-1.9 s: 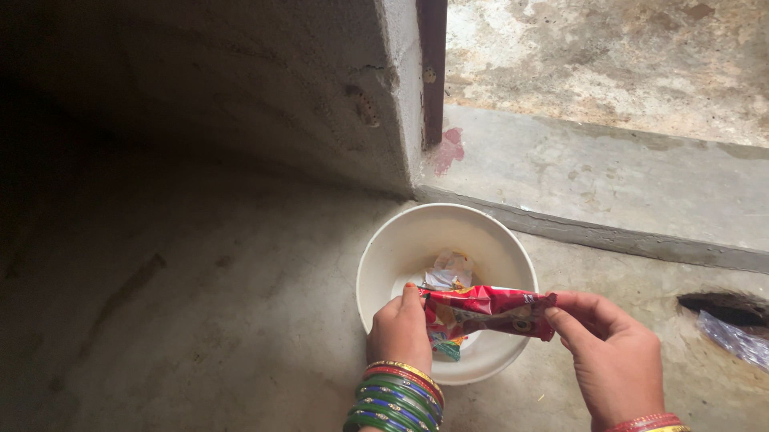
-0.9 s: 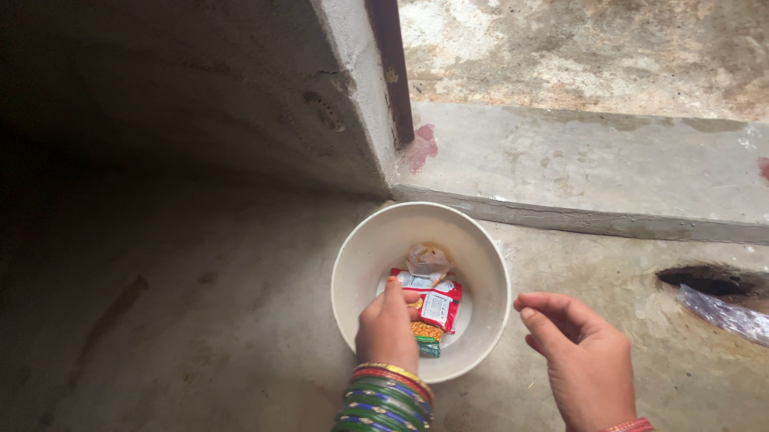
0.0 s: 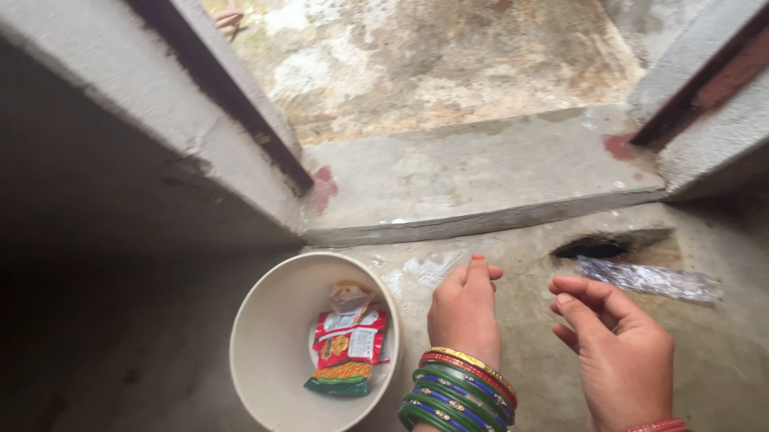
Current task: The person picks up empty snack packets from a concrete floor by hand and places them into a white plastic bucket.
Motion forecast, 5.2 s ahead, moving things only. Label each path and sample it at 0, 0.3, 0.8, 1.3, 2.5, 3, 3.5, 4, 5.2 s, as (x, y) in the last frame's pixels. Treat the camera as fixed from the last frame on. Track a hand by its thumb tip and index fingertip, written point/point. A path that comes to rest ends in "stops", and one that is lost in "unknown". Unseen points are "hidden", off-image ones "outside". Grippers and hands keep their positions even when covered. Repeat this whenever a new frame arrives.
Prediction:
clear plastic wrapper: (649, 280) (649, 280) (649, 280) (649, 280) (649, 280) (649, 280) (618, 272) (616, 270) (610, 247)
left hand: (478, 255)/(495, 277) (541, 233)/(559, 262) (651, 246)/(659, 277) (713, 260)/(710, 285) (604, 230)/(596, 240) (617, 244)/(608, 253) (618, 245)/(609, 255) (615, 247)/(607, 255) (644, 233)/(633, 231)
right hand: (567, 297)/(561, 283) (636, 286)/(629, 271) (766, 310)/(762, 293) outside (642, 263)/(654, 254) (643, 266)/(660, 258) (648, 267)/(673, 252) (656, 268)/(661, 263) (645, 250)/(650, 238)

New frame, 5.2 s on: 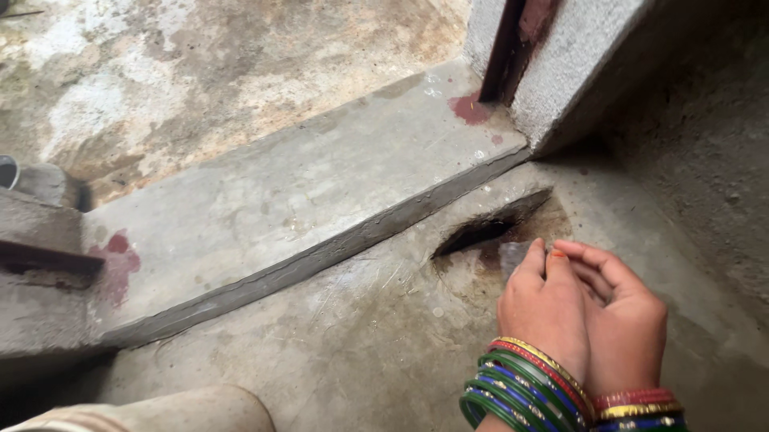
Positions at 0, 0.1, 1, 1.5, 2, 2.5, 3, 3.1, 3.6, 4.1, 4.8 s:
clear plastic wrapper: (517, 257) (529, 255) (618, 253) (613, 306) (427, 395) outside outside outside outside outside outside
left hand: (552, 251)/(536, 241) (562, 256)/(541, 245) (665, 274)/(701, 284) unknown
right hand: (559, 270)/(562, 246) (570, 278)/(572, 249) outside unknown

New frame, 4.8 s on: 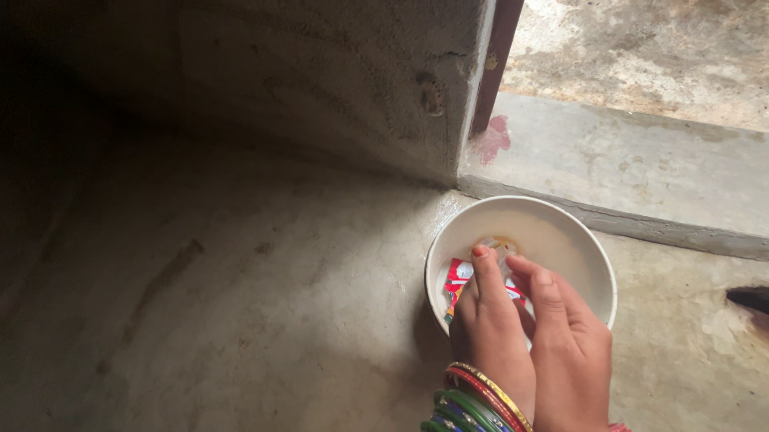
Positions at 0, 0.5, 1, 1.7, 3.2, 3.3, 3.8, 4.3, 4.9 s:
left hand: (480, 254)/(504, 258) (553, 239)/(572, 244) (722, 222)/(715, 232) outside unknown
right hand: (547, 276)/(515, 262) (647, 288)/(614, 267) outside outside unknown

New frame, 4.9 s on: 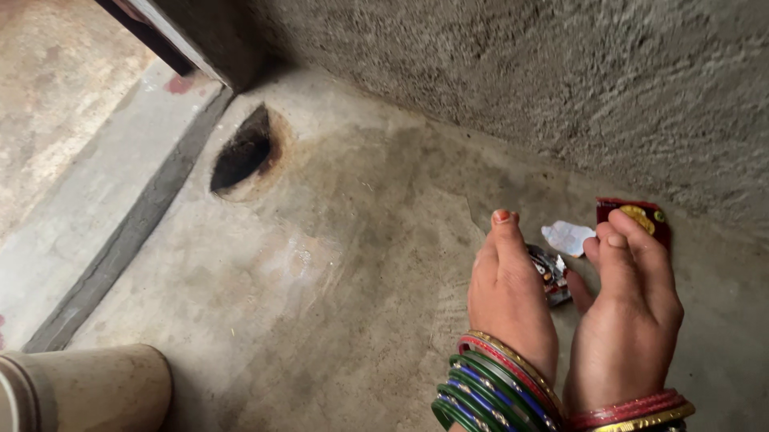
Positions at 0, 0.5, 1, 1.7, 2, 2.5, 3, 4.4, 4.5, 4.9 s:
dark brown chocolate wrapper: (543, 270) (543, 270) (543, 270) (543, 270) (543, 270) (468, 254) (441, 263) (427, 248) (428, 249) (408, 242)
torn red and silver foil packet: (558, 286) (558, 286) (558, 286) (558, 286) (558, 286) (515, 284) (495, 286) (491, 267) stops
left hand: (495, 212)/(513, 214) (505, 259)/(526, 275) (509, 277)/(512, 282) (484, 251)/(468, 253) (489, 258)/(478, 264) (480, 252)/(479, 260) (463, 265)/(459, 267) (459, 260)/(455, 253) (461, 257)/(465, 252) (460, 245)/(464, 247)
right hand: (617, 236)/(610, 215) (604, 291)/(605, 276) (611, 319)/(618, 314) (547, 266)/(554, 260) (552, 273)/(563, 271) (544, 274)/(542, 272) (519, 280)/(521, 273) (465, 272)/(467, 249) (467, 269)/(467, 250) (461, 264)/(459, 247)

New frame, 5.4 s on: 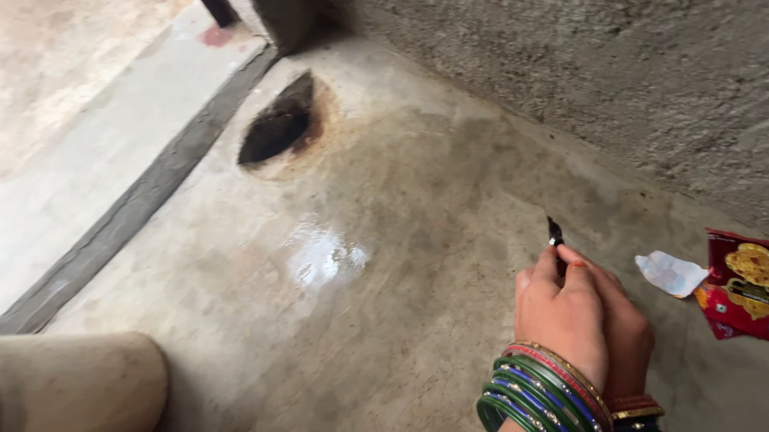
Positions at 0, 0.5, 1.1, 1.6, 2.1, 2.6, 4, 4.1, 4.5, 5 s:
dark brown chocolate wrapper: (555, 235) (488, 186) (326, 182) (203, 212) (51, 243) outside outside stops
left hand: (571, 262)/(552, 244) (475, 221)/(471, 197) (223, 235)/(256, 207) outside/(68, 247) outside outside outside outside outside outside
right hand: (567, 288)/(568, 256) (495, 245)/(491, 206) (270, 269)/(269, 217) (60, 328)/(56, 259) outside outside outside outside outside outside

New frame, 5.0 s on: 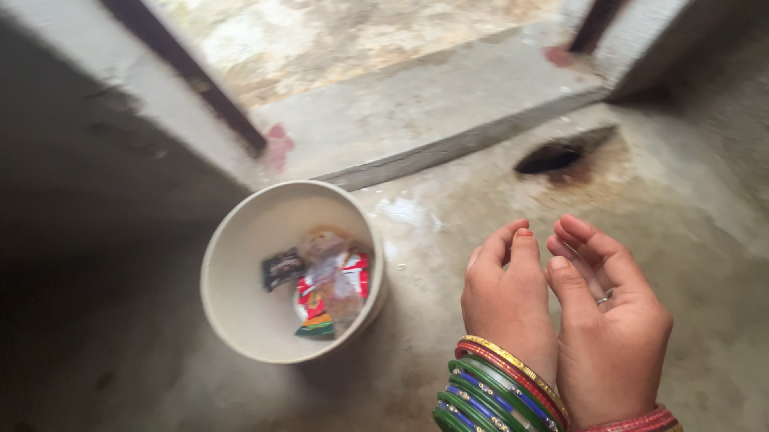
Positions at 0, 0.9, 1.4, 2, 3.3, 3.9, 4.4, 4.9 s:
left hand: (519, 230)/(521, 219) outside outside outside (724, 414)/(696, 404) (750, 370)/(733, 368) (766, 321)/(767, 330) (766, 303)/(763, 295)
right hand: (557, 260)/(564, 226) outside outside outside outside outside outside outside

